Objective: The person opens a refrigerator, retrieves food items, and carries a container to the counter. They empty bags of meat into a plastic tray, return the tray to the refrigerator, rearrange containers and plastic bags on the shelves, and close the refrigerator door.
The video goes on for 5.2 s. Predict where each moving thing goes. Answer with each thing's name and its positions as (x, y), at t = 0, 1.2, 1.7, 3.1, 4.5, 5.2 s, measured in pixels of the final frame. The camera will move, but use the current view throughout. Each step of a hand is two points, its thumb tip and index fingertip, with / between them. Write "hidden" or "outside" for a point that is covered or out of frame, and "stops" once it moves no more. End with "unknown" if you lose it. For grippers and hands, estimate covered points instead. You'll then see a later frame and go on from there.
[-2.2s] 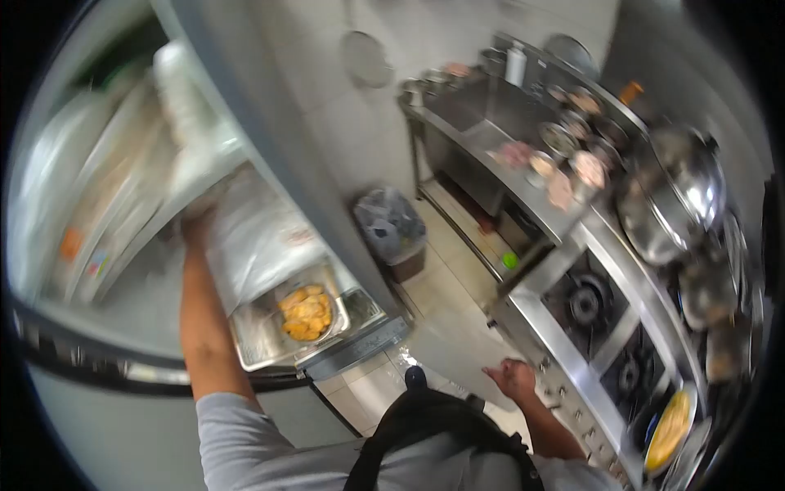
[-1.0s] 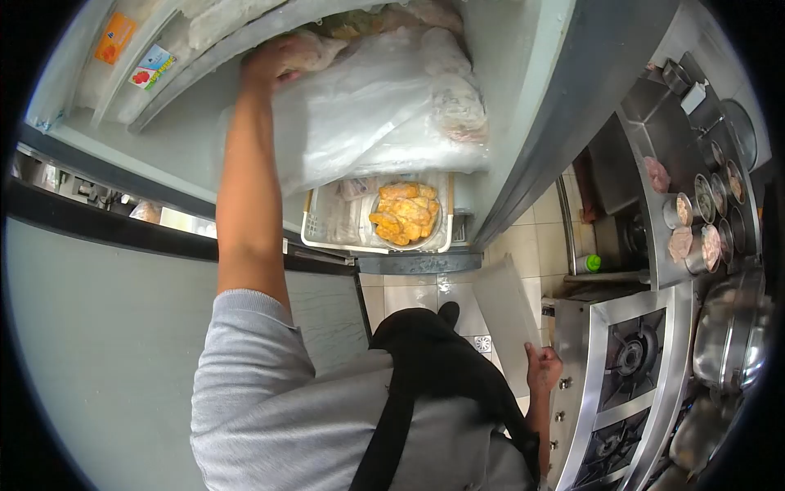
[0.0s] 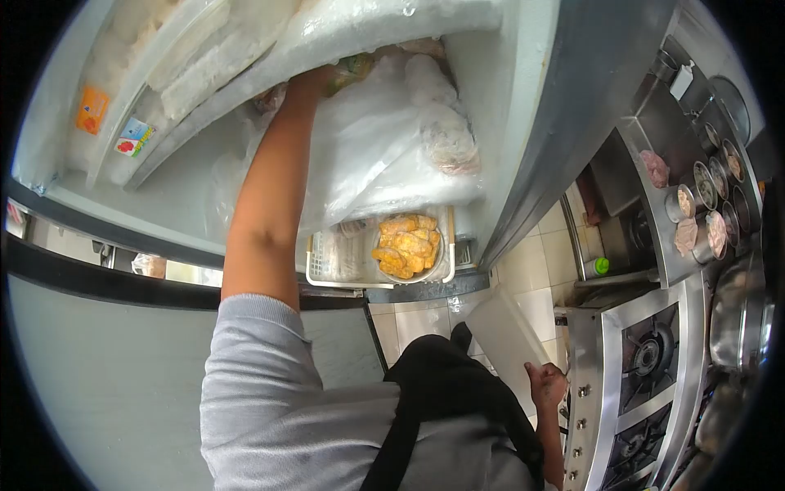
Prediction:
translucent white plastic tray: (508, 344) (525, 330) (513, 334) (512, 429) outside outside
gray refrigerator door: (135, 381) (135, 381) (135, 381) (135, 381) (238, 482) (322, 312)
right hand: (530, 366)/(541, 378) (542, 357)/(549, 372) (536, 356)/(545, 366) (533, 463)/(551, 456) outside (435, 431)/(453, 406)

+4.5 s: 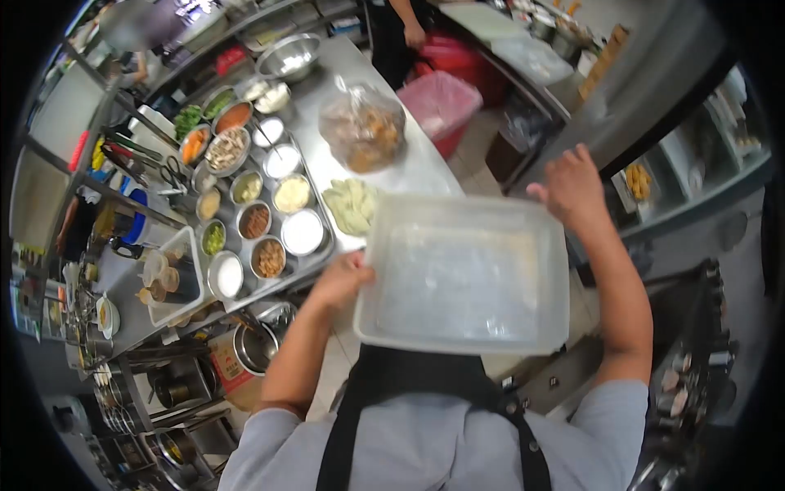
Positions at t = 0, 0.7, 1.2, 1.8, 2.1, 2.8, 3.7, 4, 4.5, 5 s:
translucent white plastic tray: (464, 274) (519, 170) (561, 124) (522, 82) (489, 22) (404, 113) (410, 75) (420, 64) (442, 12) (442, 12)
gray refrigerator door: (638, 92) (656, 141) (656, 141) (656, 141) (656, 141) hidden hidden hidden hidden hidden
large clear plastic bag: (363, 125) (363, 125) (363, 125) (363, 125) (363, 125) (362, 117) (375, 17) (377, 53) (382, 123) (382, 103)
bunch of wrapped marinated meat portions: (365, 135) (365, 135) (365, 135) (365, 135) (365, 133) (364, 128) (376, 25) (378, 62) (386, 129) (387, 107)
left hand: (372, 274)/(371, 274) (414, 213)/(416, 205) (473, 182)/(469, 169) (461, 138)/(455, 140) (396, 114)/(393, 102) (436, 235)/(434, 229) (412, 177)/(418, 179) (409, 145)/(409, 156) (404, 92)/(400, 94) (393, 78)/(402, 94)
right hand: (534, 189)/(555, 174) (646, 212)/(661, 212) (642, 190)/(651, 194) (647, 177)/(651, 187) (554, 142)/(558, 144) (357, 82)/(366, 91) outside outside (374, 76)/(375, 84) (413, 88)/(412, 81)

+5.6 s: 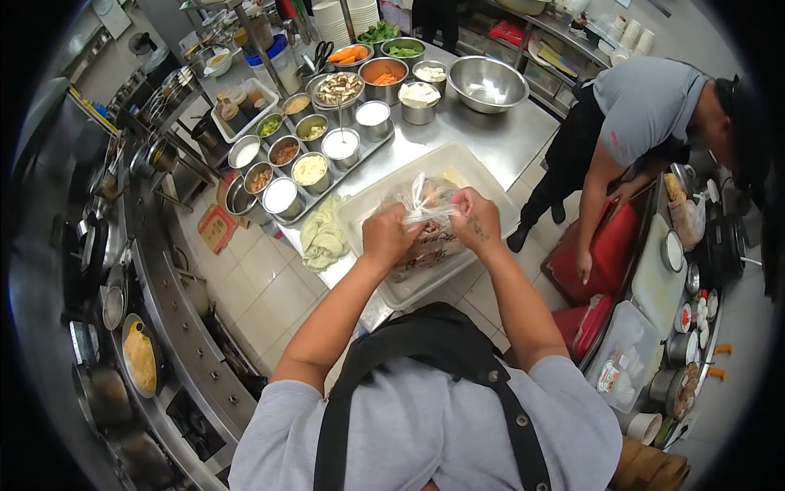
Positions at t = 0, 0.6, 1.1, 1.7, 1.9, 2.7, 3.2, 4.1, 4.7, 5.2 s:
large clear plastic bag: (423, 227) (399, 219) (410, 213) (411, 234) (411, 229) (416, 227) (413, 220) (415, 223) (426, 219) (429, 216)
bunch of wrapped marinated meat portions: (423, 239) (397, 224) (409, 223) (413, 241) (412, 241) (417, 233) (414, 228) (416, 232) (428, 230) (426, 227)
left hand: (421, 219)/(403, 221) (425, 244)/(415, 243) (411, 283)/(400, 284) (377, 200)/(375, 215) (371, 199)/(376, 206) (369, 200)/(359, 201) (351, 176)/(360, 199) (347, 172)/(356, 200) (357, 156)/(371, 175) (431, 270)/(417, 226)
right hand: (454, 208)/(454, 201) (433, 182)/(428, 175) (425, 140)/(431, 132) (437, 197)/(441, 205) (436, 190)/(444, 194) (457, 198)/(461, 200) (464, 169)/(460, 175) (460, 164)/(455, 180) (467, 157)/(461, 173) (452, 148)/(450, 154)

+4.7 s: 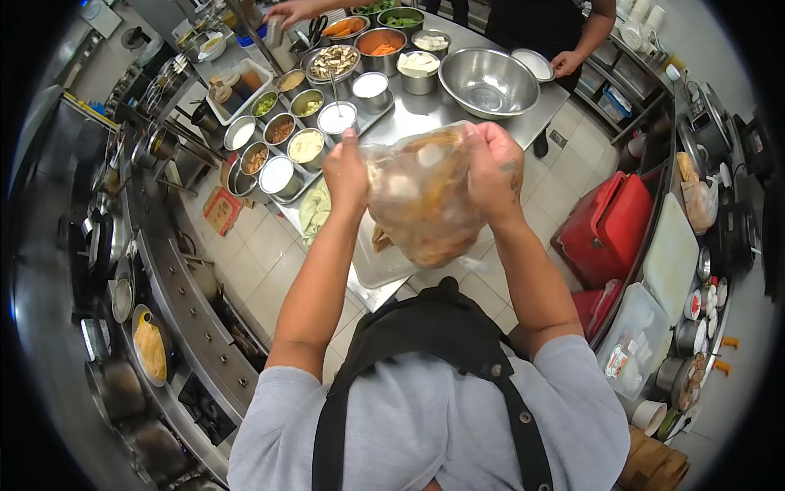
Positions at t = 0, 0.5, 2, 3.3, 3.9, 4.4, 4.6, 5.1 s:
large clear plastic bag: (421, 196) (426, 192) (411, 219) (405, 227) (400, 228) (414, 233) stops
bunch of wrapped marinated meat portions: (423, 209) (422, 205) (412, 228) (413, 236) (406, 233) (419, 232) (426, 230) (419, 222)
left hand: (348, 130)/(365, 149) (432, 249)/(416, 202) (371, 205)/(343, 205) (394, 222)/(396, 189) (397, 215)/(396, 184) (405, 230)/(401, 194) (387, 190)/(394, 193) (384, 197)/(360, 220)
right hand: (466, 127)/(460, 145) (452, 118)/(451, 125) (449, 171)/(464, 171) (391, 175)/(423, 197) (417, 176)/(448, 194) (410, 214)/(401, 195) (393, 198)/(408, 193) (412, 172)/(439, 180)

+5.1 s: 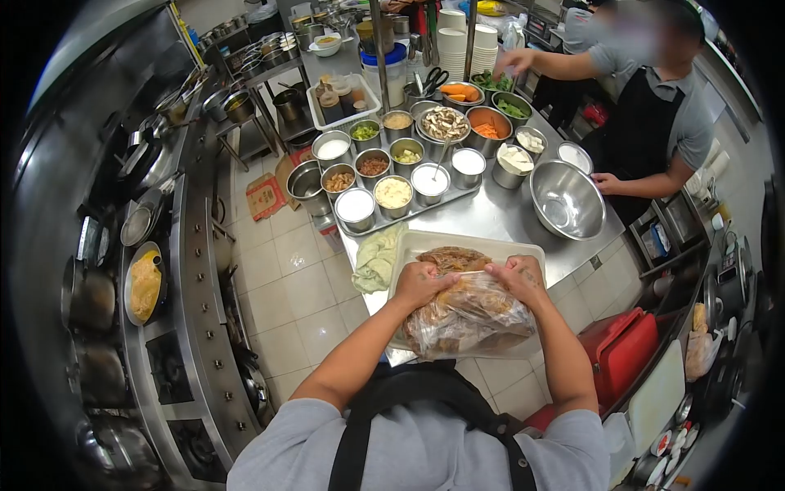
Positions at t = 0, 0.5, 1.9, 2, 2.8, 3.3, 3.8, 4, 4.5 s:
large clear plastic bag: (469, 314) (469, 313) (489, 287) (497, 280) (488, 301) (500, 301) (564, 309) (545, 368) (534, 450)
left hand: (457, 278)/(428, 288) (457, 294)/(440, 289) (459, 251)/(451, 269) (472, 238)/(466, 256) (494, 223)/(496, 235) (505, 278)/(505, 257) (500, 281)/(516, 245) (464, 311)/(486, 272) (490, 335)/(505, 295)
right hand: (490, 267)/(508, 282) (499, 289)/(513, 272) (531, 226)/(530, 253) (533, 217)/(532, 244) (512, 316)/(511, 316) (528, 271)/(527, 271) (570, 312)/(575, 303) (553, 375)/(558, 370) (531, 436)/(534, 454)

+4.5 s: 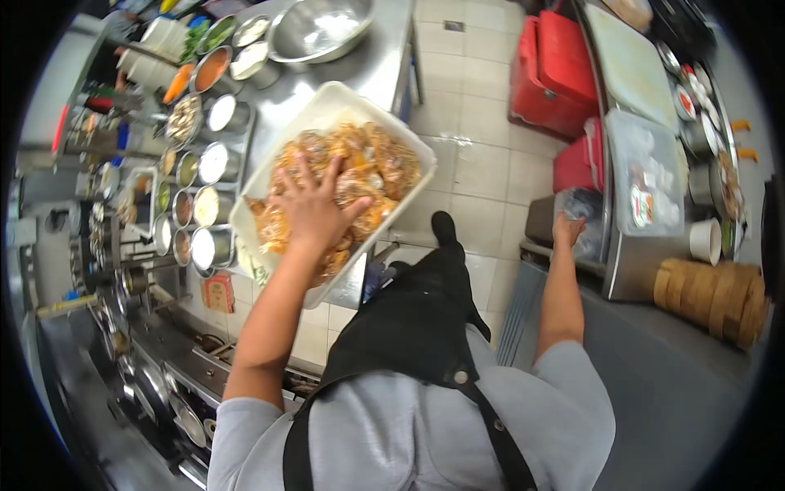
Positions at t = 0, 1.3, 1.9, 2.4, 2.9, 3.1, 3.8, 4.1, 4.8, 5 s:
translucent white plastic tray: (331, 193) (331, 193) (331, 193) (335, 194) (339, 201) (348, 229) (380, 279) (354, 310) (355, 328) (360, 330)
bunch of wrapped marinated meat portions: (331, 194) (321, 204) (330, 191) (335, 197) (328, 208) (325, 244) (345, 298) (346, 308) (362, 324) (367, 327)
right hand: (560, 209)/(583, 220) (302, 172)/(305, 131) (330, 230)/(302, 190) (411, 138)/(425, 123) (418, 151)/(423, 148) (455, 255)/(459, 249) (366, 394)/(365, 400) (297, 375)/(305, 378) (268, 341)/(276, 347) (274, 344)/(281, 348)

